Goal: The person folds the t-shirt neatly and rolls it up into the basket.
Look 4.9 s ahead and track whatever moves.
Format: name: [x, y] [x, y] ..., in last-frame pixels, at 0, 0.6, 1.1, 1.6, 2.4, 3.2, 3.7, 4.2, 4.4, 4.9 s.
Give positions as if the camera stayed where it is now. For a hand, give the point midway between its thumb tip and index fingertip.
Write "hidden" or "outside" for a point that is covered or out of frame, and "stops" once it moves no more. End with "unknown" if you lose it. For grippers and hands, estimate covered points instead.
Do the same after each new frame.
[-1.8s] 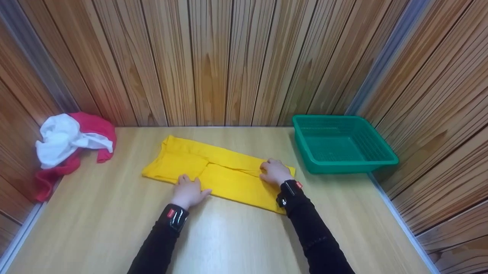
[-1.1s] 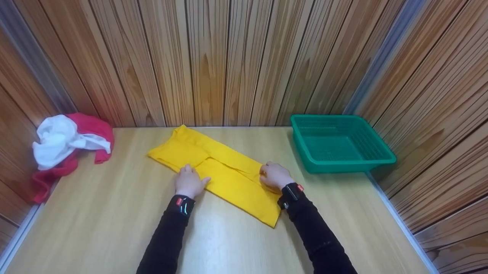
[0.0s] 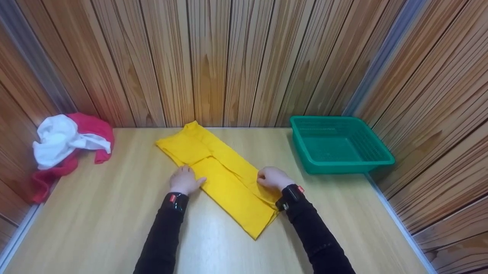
left hand: [201, 174] [202, 174] [211, 185] [213, 184] [211, 172] [210, 176] [218, 185] [216, 176] stops
right hand: [262, 182] [261, 182] [249, 169] [250, 170] [253, 179] [246, 176] [237, 179] [235, 172] stops

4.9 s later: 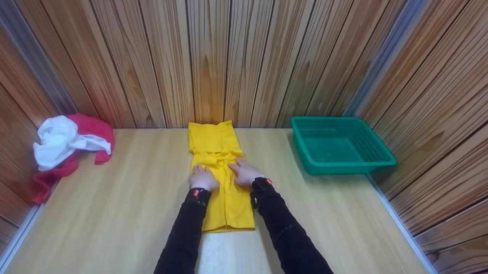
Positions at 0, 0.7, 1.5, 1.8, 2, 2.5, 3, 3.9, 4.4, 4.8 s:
left hand: [214, 174] [214, 182] [199, 226] [194, 232] [193, 232] [194, 230] [195, 230] [193, 222] [192, 219] [192, 212]
right hand: [236, 172] [243, 182] [251, 220] [252, 226] [254, 228] [255, 227] [254, 226] [253, 211] [252, 209] [252, 203]

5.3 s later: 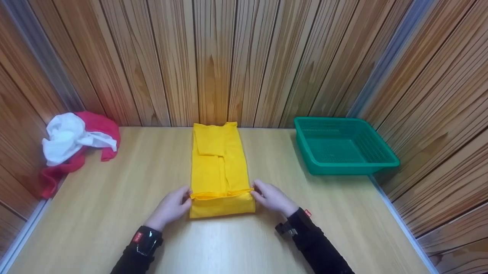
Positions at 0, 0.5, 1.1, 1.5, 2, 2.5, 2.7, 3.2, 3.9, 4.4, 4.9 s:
left hand: [196, 200] [197, 194] [196, 192] [197, 191] [193, 192] [204, 201] [207, 205] [207, 209] [204, 213] stops
right hand: [255, 192] [254, 187] [253, 185] [252, 185] [253, 186] [247, 191] [243, 197] [241, 204] [242, 206] stops

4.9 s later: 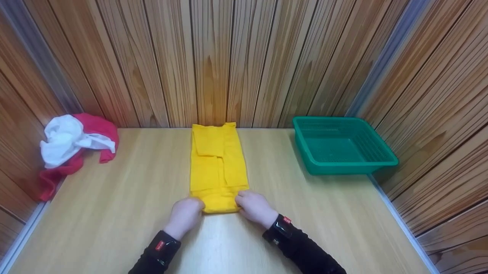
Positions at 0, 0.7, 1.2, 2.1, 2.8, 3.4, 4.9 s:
left hand: [201, 212] [204, 217] [205, 217] [205, 204] [203, 200] [202, 201] [203, 208]
right hand: [244, 208] [244, 213] [246, 214] [245, 200] [244, 195] [243, 193] [245, 205]

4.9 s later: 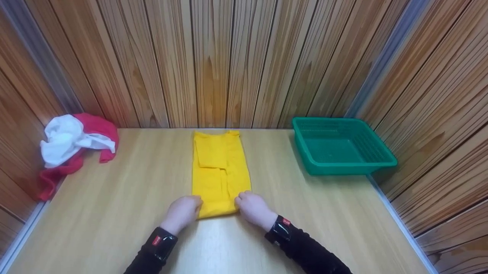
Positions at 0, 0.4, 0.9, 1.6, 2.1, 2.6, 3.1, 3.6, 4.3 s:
left hand: [203, 208] [203, 215] [207, 212] [208, 203] [208, 198] [209, 195] [209, 195] [208, 202] [208, 208]

